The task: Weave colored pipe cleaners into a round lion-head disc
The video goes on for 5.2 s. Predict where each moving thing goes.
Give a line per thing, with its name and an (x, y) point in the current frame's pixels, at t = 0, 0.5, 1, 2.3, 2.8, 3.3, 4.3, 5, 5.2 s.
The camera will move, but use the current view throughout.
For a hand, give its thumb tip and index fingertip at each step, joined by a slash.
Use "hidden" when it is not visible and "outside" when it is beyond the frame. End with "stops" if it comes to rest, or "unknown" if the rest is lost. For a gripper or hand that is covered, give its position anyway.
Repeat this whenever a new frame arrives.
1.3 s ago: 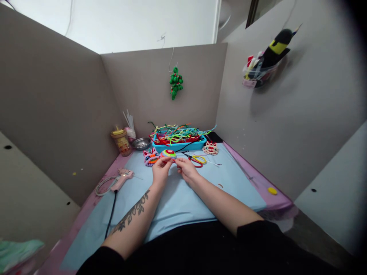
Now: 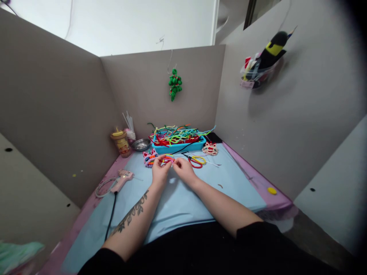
rainbow pipe cleaner disc: (168, 160) (173, 167) (176, 168) (177, 171) (175, 160) (178, 166) (180, 171) (174, 168) (174, 170)
left hand: (172, 162)/(165, 156) (176, 165)/(170, 157) (181, 170)/(177, 163) (180, 170)/(175, 167) (174, 164)/(170, 157) (172, 163)/(173, 158) (179, 178)/(177, 167) (176, 167)/(172, 165) (174, 166)/(172, 166)
right hand: (174, 164)/(175, 167) (178, 162)/(175, 163) (181, 160)/(179, 163) (180, 161)/(179, 164) (177, 156)/(174, 156) (179, 155)/(178, 158) (175, 166)/(180, 170) (176, 166)/(174, 165) (176, 168)/(175, 167)

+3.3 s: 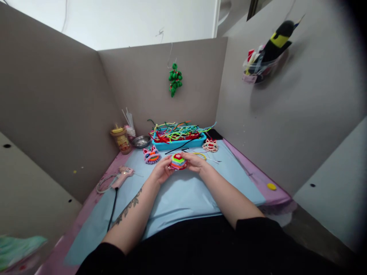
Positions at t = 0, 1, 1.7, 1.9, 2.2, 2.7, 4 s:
rainbow pipe cleaner disc: (178, 162) (180, 168) (174, 165) (174, 166) (173, 168) (174, 168) (178, 168)
left hand: (172, 159)/(173, 155) (179, 174)/(177, 163) (176, 163)/(172, 161) (174, 162)/(172, 162) (174, 163)/(172, 163) (174, 162)/(171, 162) (176, 164)/(175, 166)
right hand: (179, 152)/(178, 155) (175, 163)/(180, 166) (176, 163)/(174, 161) (176, 164)/(175, 163) (175, 167)/(175, 166) (175, 166)/(174, 164) (176, 161)/(178, 165)

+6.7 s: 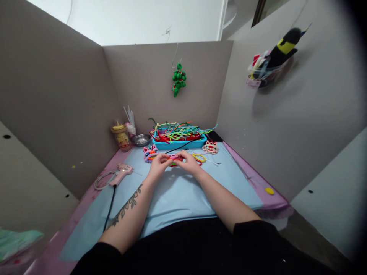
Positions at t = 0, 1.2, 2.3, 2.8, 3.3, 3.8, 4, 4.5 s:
right hand: (174, 161)/(175, 160) (176, 165)/(172, 165) (173, 163)/(175, 165) (171, 164)/(172, 167) (172, 167)/(172, 170) (174, 165)/(175, 169) (173, 164)/(176, 166) (175, 157)/(177, 156)

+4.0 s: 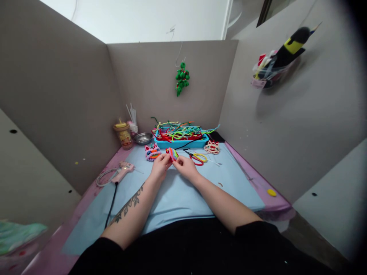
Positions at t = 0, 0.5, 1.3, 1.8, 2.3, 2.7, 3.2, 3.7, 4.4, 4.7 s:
left hand: (171, 154)/(170, 157) (170, 154)/(169, 154) (174, 155)/(167, 153) (170, 153)/(163, 152) (171, 154)/(163, 154) (169, 154)/(162, 155) (167, 155)/(161, 156) (168, 155)/(162, 156) (168, 155)/(162, 156) (166, 153)/(159, 154)
right hand: (174, 163)/(177, 165) (177, 157)/(179, 155) (179, 157)/(181, 154) (177, 156)/(179, 155) (176, 160)/(173, 160) (180, 157)/(179, 158) (193, 129)/(193, 130) unknown

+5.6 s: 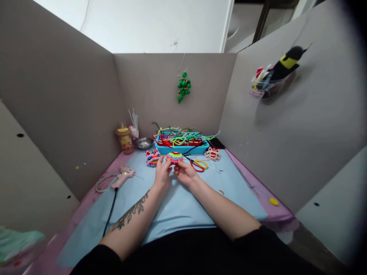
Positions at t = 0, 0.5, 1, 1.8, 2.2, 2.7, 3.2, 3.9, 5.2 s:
rainbow pipe cleaner disc: (175, 157) (174, 157) (177, 156) (173, 161) (173, 166) (173, 170) (173, 170) (174, 167) (177, 170)
left hand: (172, 159)/(165, 156) (174, 161)/(167, 157) (178, 163)/(172, 157) (178, 165)/(172, 153) (171, 159)/(175, 160) (173, 160)/(178, 161) (173, 161)/(175, 161) (169, 158)/(170, 155) (179, 171)/(175, 162)
right hand: (176, 161)/(178, 161) (176, 163)/(178, 161) (178, 161)/(181, 160) (174, 169)/(176, 169) (171, 177)/(169, 175) (175, 176)/(173, 179) (174, 175)/(172, 178) (177, 165)/(177, 167) (179, 166)/(178, 167)

